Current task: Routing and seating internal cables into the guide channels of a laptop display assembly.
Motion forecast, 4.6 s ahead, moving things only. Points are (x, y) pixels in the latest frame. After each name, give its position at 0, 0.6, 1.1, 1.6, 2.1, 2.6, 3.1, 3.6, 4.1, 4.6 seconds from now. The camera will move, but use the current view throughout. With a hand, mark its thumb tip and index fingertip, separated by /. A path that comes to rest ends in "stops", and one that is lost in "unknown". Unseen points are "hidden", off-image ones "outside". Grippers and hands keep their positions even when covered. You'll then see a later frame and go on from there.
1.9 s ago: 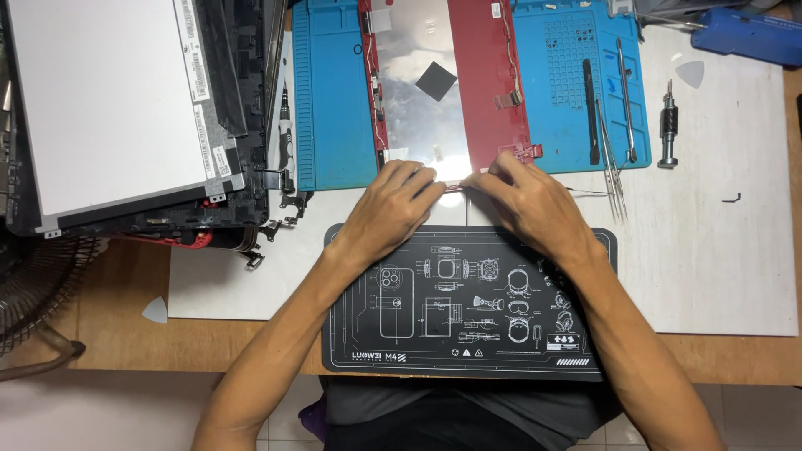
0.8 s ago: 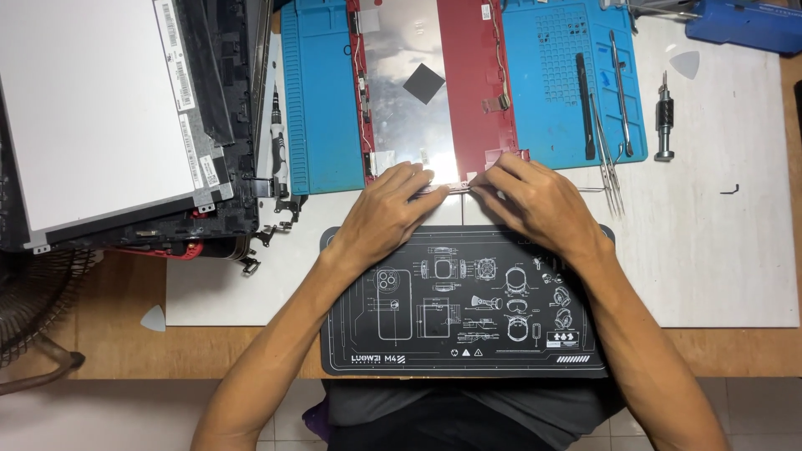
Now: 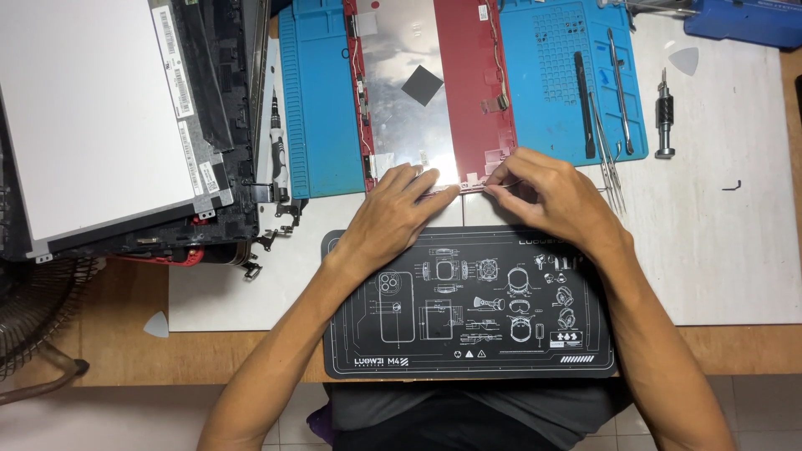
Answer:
thin black and white antenna cables: (487, 187) (502, 186) (504, 186) (516, 180) (519, 176) (520, 175) (510, 174) (515, 163) (510, 160) (502, 162)
left hand: (437, 204)/(452, 192) (433, 200)/(461, 191) (441, 209)/(469, 190) (444, 201)/(471, 189) (457, 201)/(488, 188) (464, 203)/(489, 190) (472, 203)/(493, 189) (472, 198)/(500, 185) (471, 194)/(506, 181) (468, 195)/(506, 181)
right hand: (494, 192)/(495, 186) (505, 187)/(507, 186) (508, 188)/(515, 188) (516, 178)/(519, 177) (518, 179)/(521, 175) (519, 177)/(520, 173) (518, 178)/(515, 177) (518, 165)/(520, 160) (511, 161)/(514, 161) (500, 160)/(502, 159)

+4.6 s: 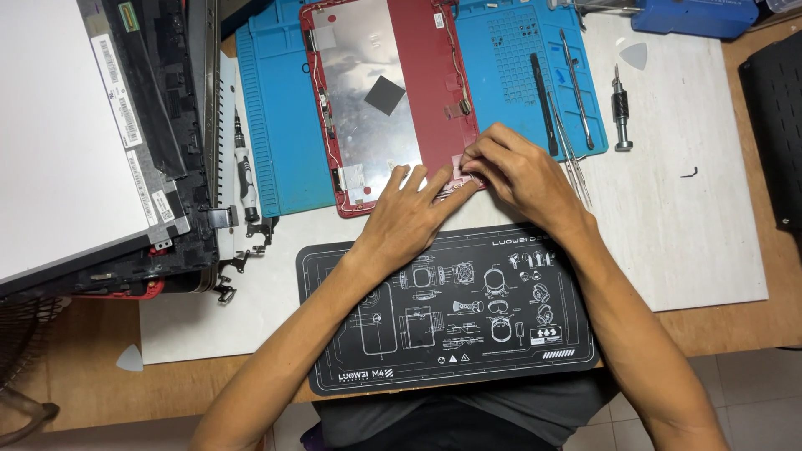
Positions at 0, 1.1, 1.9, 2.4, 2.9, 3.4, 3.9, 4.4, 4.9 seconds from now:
thin black and white antenna cables: (469, 165) (474, 159) (481, 156) (473, 159) (477, 154) (479, 156) (478, 158) (494, 155) (490, 155)
left hand: (438, 201)/(474, 183) (443, 203)/(467, 176) (441, 203)/(470, 170) (441, 203)/(470, 170) (440, 202)/(468, 171) (441, 201)/(465, 170) (442, 202)/(468, 163) (444, 205)/(476, 158) (448, 203)/(477, 158)
right hand: (466, 164)/(469, 162) (477, 158)/(481, 157) (486, 162)/(489, 155) (480, 160)/(478, 157) (484, 159)/(482, 153) (486, 159)/(483, 155) (500, 161)/(488, 166) (504, 152)/(502, 154) (498, 152)/(501, 150)

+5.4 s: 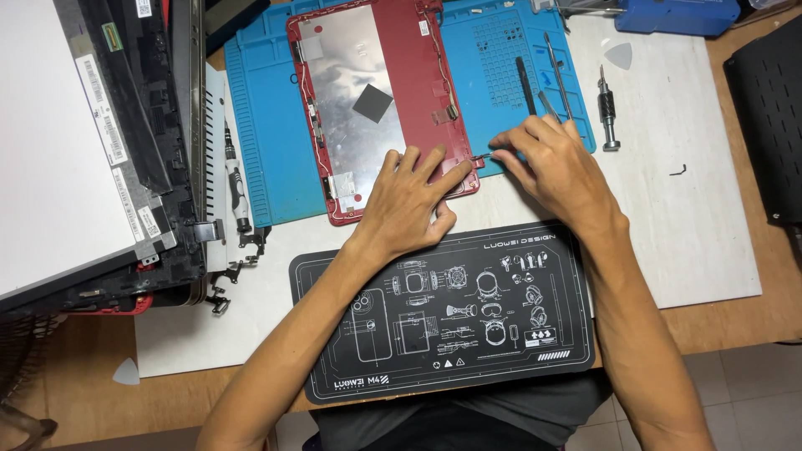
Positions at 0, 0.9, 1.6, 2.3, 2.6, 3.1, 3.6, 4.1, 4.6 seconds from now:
red laptop display lid: (382, 103) (382, 103) (382, 103) (382, 103) (383, 104) (384, 118) (386, 159) (355, 162) (366, 175)
thin black and white antenna cables: (487, 154) (467, 129) (459, 123) (469, 124) (469, 121) (486, 122) (489, 146) (450, 151) (487, 156)
small metal laptop hinge: (251, 248) (251, 248) (251, 248) (251, 248) (251, 248) (251, 248) (251, 248) (251, 248) (309, 227)
left hand: (442, 207)/(469, 164) (445, 206)/(470, 164) (446, 202)/(469, 163) (338, 152)/(313, 114) (340, 150)/(311, 107) (324, 159)/(308, 112) (335, 191)/(320, 140) (335, 174)/(295, 118) (308, 230)/(308, 208)
right hand: (495, 153)/(497, 147) (478, 145)/(473, 143) (474, 153)/(471, 150) (467, 155)/(468, 149) (470, 152)/(469, 152) (474, 147)/(473, 145) (471, 157)/(473, 161) (456, 168)/(456, 166) (474, 170)/(474, 172)

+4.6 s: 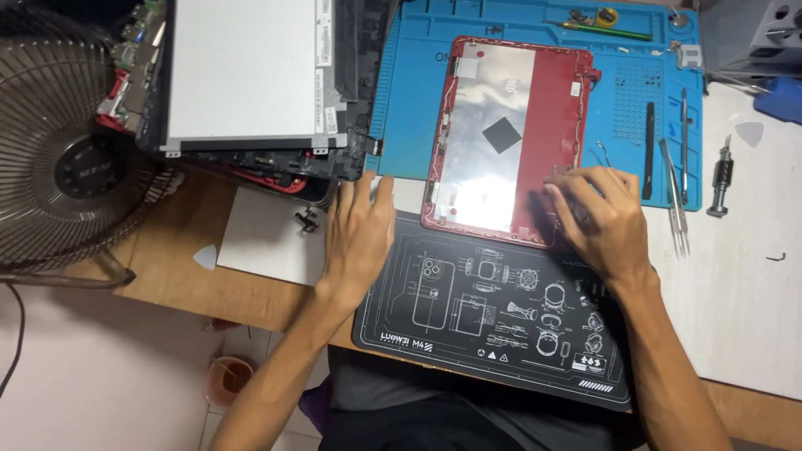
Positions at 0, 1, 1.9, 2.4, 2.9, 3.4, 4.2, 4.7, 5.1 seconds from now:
red laptop display lid: (511, 140) (511, 140) (491, 147) (477, 146) (446, 115) stops
thin black and white antenna cables: (605, 157) (605, 157) (605, 157) (605, 157) (565, 112) (559, 108) stops
small metal laptop hinge: (376, 203) (514, 190) (542, 177) (536, 174) (568, 166) (560, 160) (542, 165) stops
black and silver precision screwdriver: (723, 177) (723, 177) (723, 177) (723, 177) (723, 177) (723, 177) (723, 177) (723, 177) (700, 156)
left hand: (382, 201)/(390, 181) (521, 192)/(523, 181) (433, 169)/(416, 125) (416, 143)/(409, 128) (378, 138)/(381, 130) (412, 154)/(381, 111) (524, 205)/(534, 181) (535, 197)/(544, 178) (535, 204)/(542, 178)
right hand: (550, 187)/(550, 189) (501, 218)/(517, 183) (563, 172)/(563, 170) (556, 174)/(558, 170) (594, 160)/(588, 150) (580, 159)/(582, 154) (566, 166)/(569, 161) (560, 164)/(567, 161) (686, 162)/(702, 165)

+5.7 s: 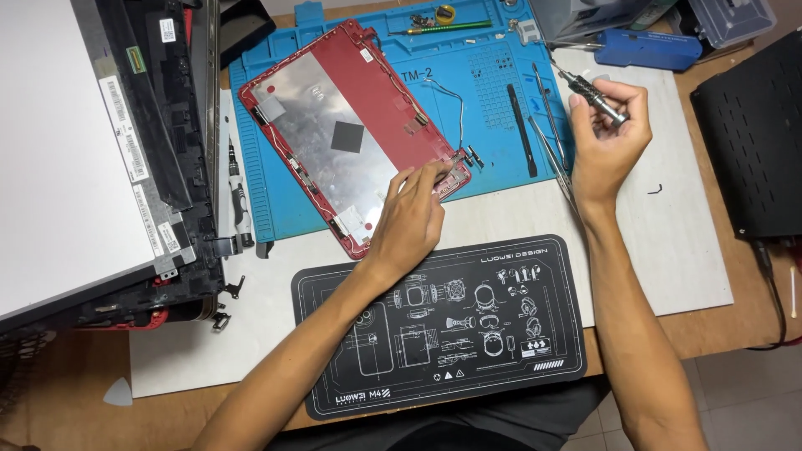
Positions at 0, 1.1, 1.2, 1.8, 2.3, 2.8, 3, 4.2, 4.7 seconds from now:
black and silver precision screwdriver: (591, 96) (574, 74) (545, 107) (497, 153) (498, 155) (491, 158) (491, 157) (494, 157) (488, 163)
left hand: (431, 200)/(450, 172) (449, 198)/(452, 173) stops
right hand: (577, 94)/(596, 87) (571, 75)/(577, 60) (545, 107)/(549, 94) (499, 155)/(501, 139) (501, 155)/(505, 137) (493, 163)/(496, 144) (493, 162)/(495, 144) (497, 159)/(499, 142) (486, 170)/(494, 152)

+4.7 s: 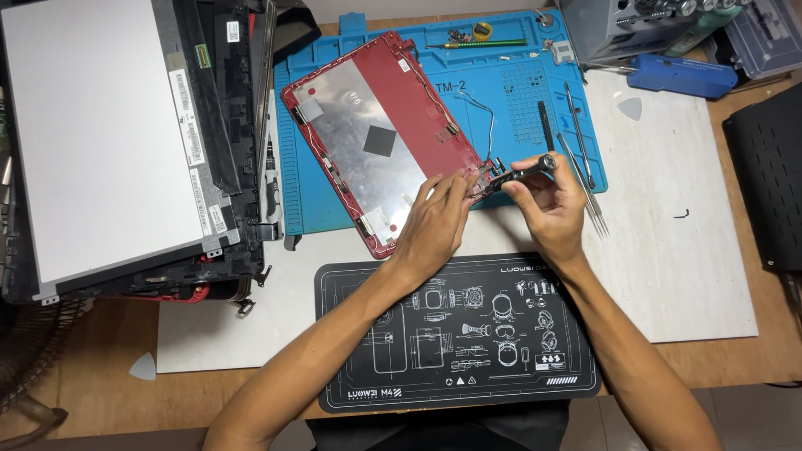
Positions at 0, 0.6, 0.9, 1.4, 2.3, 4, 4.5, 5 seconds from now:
left hand: (474, 200)/(472, 192) (483, 209)/(487, 187) (480, 209)/(487, 187) (476, 209)/(487, 188) (475, 209)/(486, 188) (485, 213)/(486, 194) unknown
right hand: (513, 181)/(522, 164) (511, 178)/(537, 150) (511, 176)/(533, 150) (509, 176)/(536, 149) (508, 178)/(532, 153) (508, 174)/(525, 149) (513, 170)/(527, 148) (502, 179)/(531, 157)

